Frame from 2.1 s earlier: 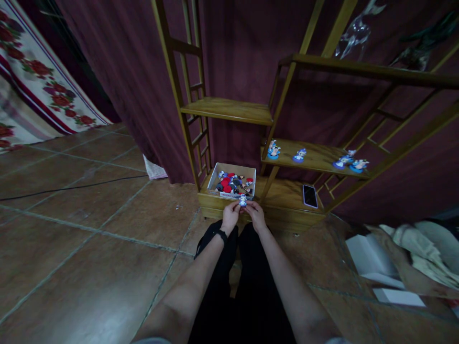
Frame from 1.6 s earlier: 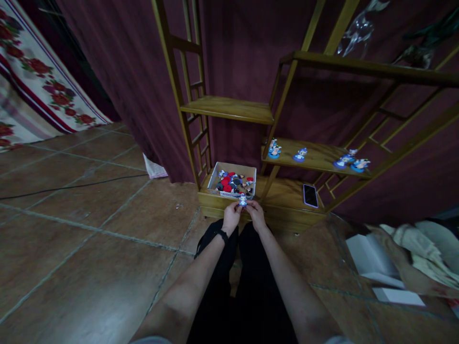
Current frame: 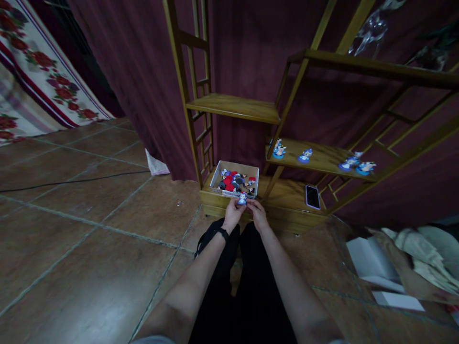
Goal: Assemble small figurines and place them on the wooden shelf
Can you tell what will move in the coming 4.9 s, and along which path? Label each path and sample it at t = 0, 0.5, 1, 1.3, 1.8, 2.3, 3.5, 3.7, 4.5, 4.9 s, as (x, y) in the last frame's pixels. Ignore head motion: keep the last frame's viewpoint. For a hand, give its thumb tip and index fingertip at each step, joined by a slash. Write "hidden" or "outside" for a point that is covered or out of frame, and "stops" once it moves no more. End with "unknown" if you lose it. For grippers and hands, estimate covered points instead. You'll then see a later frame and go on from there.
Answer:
small purple and white duck figurine: (242, 200) (243, 201) (246, 201) (246, 202) (248, 202) (247, 203) (246, 201) (245, 202) (250, 204) (252, 203)

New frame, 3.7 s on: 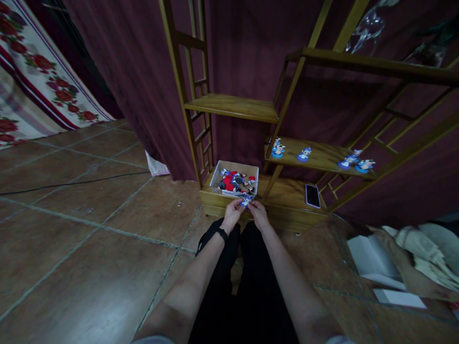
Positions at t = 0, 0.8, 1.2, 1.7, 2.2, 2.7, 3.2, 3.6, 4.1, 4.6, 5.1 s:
left hand: (246, 207)/(245, 201) (244, 211)/(249, 199) (242, 210)/(250, 199) (242, 210)/(248, 198) (244, 206)/(242, 202) (242, 201)/(241, 203) (241, 198)/(239, 201) (244, 205)/(241, 201) (247, 204)/(244, 198) stops

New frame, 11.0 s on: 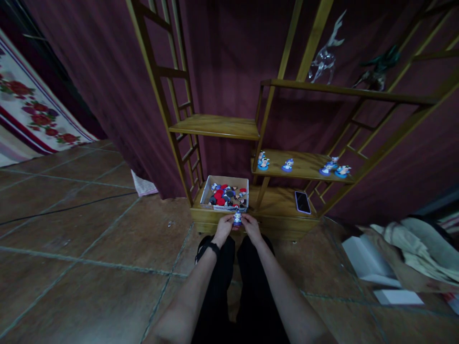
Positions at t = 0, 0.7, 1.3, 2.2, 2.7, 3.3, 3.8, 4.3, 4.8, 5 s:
left hand: (237, 218)/(239, 217) (240, 220)/(241, 218) (240, 221)/(241, 219) (240, 223)/(240, 220) (240, 220)/(241, 220) (241, 223)/(240, 220) (240, 221)/(241, 219) (240, 221)/(241, 218) (239, 228)/(243, 215) (237, 230)/(243, 217)

